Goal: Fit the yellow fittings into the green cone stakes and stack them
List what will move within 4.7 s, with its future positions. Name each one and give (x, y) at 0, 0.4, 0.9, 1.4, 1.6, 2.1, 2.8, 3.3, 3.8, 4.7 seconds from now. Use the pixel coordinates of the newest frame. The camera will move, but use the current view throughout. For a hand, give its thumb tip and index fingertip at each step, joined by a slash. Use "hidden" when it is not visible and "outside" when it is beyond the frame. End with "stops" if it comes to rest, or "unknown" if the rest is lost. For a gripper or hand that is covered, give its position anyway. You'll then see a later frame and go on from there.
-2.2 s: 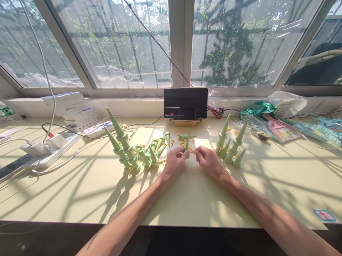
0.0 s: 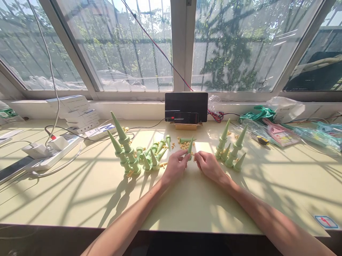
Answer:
left hand: (192, 154)/(194, 153) (192, 154)/(195, 154) (189, 152)/(188, 160) (189, 152)/(188, 162) (190, 152)/(189, 162) (191, 153)/(190, 163) (189, 152)/(189, 159) (191, 152)/(191, 163) (193, 153)/(193, 159) (190, 151)/(189, 161)
right hand: (195, 153)/(197, 163) (194, 152)/(198, 164) (194, 154)/(195, 162) (195, 156)/(197, 163) (195, 156)/(197, 164) (193, 153)/(196, 164) (192, 156)/(191, 156) (194, 156)/(197, 164) stops

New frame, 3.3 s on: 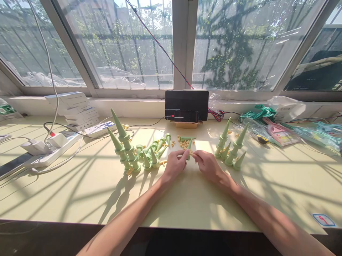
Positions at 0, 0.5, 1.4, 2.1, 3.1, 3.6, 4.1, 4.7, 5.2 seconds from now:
left hand: (191, 150)/(190, 161) (193, 151)/(193, 158) (190, 150)/(189, 160) (191, 151)/(190, 161) (191, 151)/(192, 160) (193, 151)/(193, 161) (194, 153)/(198, 160) (195, 154)/(197, 161) (195, 152)/(195, 163)

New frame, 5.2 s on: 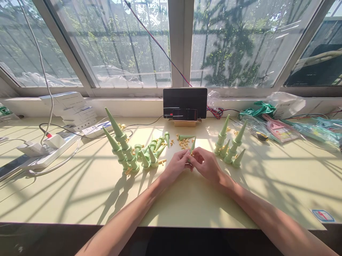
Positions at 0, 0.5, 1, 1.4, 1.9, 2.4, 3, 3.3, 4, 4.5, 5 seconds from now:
green cone stake: (192, 147) (192, 147) (178, 140) (178, 140) (183, 149) (185, 156) (184, 156) (185, 157) (184, 160) stops
small yellow fitting: hidden hidden (184, 157) (183, 157) (187, 156) (191, 163) (190, 163) hidden hidden hidden hidden
left hand: (193, 151)/(194, 161) (194, 151)/(195, 160) (181, 144)/(182, 146) (180, 144)/(179, 145) (184, 151)/(184, 150) (188, 157)/(188, 156) (188, 154)/(186, 154) (190, 154)/(190, 158) (200, 180)/(194, 183) stops
right hand: (189, 156)/(193, 159) (189, 156)/(193, 159) (192, 153)/(192, 150) (193, 156)/(188, 151) (196, 153)/(191, 147) (196, 153)/(192, 148) (196, 153)/(192, 148) (197, 152)/(192, 149) (182, 145)/(178, 146) (175, 144)/(173, 147) (175, 141)/(175, 144)

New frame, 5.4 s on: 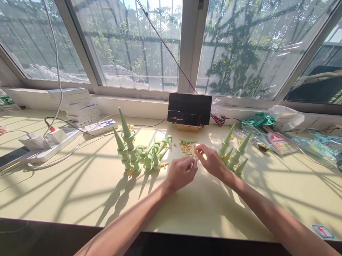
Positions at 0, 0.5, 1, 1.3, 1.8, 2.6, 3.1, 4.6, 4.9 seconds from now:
green cone stake: (186, 165) (186, 165) (186, 160) (186, 161) (185, 156) (185, 153) (186, 153) (189, 154) (190, 154)
small yellow fitting: hidden (190, 168) (191, 168) (191, 169) hidden hidden hidden (183, 158) (183, 158)
small yellow fitting: (196, 149) (198, 158) (197, 159) (198, 158) (197, 158) (195, 159) stops
left hand: (194, 163)/(191, 172) (186, 155)/(185, 158) (188, 160)/(186, 157) (189, 163)/(187, 158) (186, 157)/(186, 152) (187, 154)/(186, 152) (189, 155)/(189, 156) (193, 156)/(189, 159) (193, 156)/(190, 159)
right hand: (196, 152)/(195, 153) (199, 160)/(201, 163) (197, 161)/(200, 161) (198, 160)/(199, 160) (200, 158)/(198, 157) (197, 161)/(194, 161) stops

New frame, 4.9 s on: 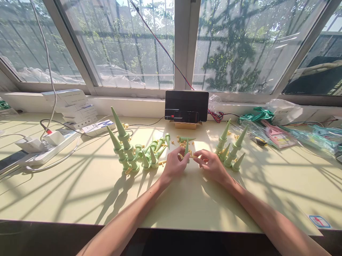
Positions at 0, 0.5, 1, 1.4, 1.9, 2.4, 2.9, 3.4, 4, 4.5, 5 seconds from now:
right hand: (195, 158)/(194, 159) (195, 157)/(194, 160) (194, 159)/(193, 158) (195, 157)/(194, 163) (194, 158)/(194, 160) (194, 158)/(194, 158) (195, 157)/(195, 161) (195, 156)/(196, 164) (195, 158)/(195, 163) (194, 159)/(194, 160) (196, 158)/(197, 166)

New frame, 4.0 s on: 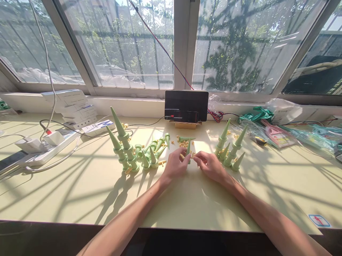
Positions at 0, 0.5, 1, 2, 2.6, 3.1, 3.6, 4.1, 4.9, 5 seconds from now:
left hand: (191, 154)/(189, 155) (191, 154)/(190, 155) (192, 155)/(190, 155) (192, 155)/(190, 154) (193, 155)/(191, 155) (194, 154)/(192, 157) (196, 155)/(195, 158) stops
right hand: (195, 157)/(195, 162) (194, 158)/(194, 160) (196, 158)/(197, 165) (196, 158)/(196, 164) (197, 157)/(198, 166) (195, 158)/(198, 166) (195, 159)/(200, 167) (196, 159)/(201, 168) (193, 161)/(196, 167) (193, 161)/(198, 168)

